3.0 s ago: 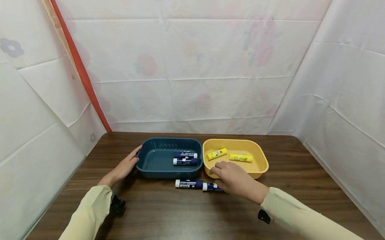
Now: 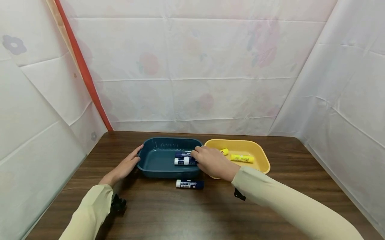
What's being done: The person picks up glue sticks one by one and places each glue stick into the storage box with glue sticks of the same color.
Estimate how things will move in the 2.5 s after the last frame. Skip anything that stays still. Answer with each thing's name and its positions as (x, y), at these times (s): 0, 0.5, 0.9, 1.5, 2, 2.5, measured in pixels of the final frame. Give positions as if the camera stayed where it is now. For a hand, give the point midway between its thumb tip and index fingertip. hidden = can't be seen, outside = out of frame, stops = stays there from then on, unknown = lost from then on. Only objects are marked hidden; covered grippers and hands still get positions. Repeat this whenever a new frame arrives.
dark blue glue stick: (196, 161) (186, 159) (184, 161) (186, 164) stops
right hand: (188, 161) (179, 158) (176, 160) (178, 166) stops

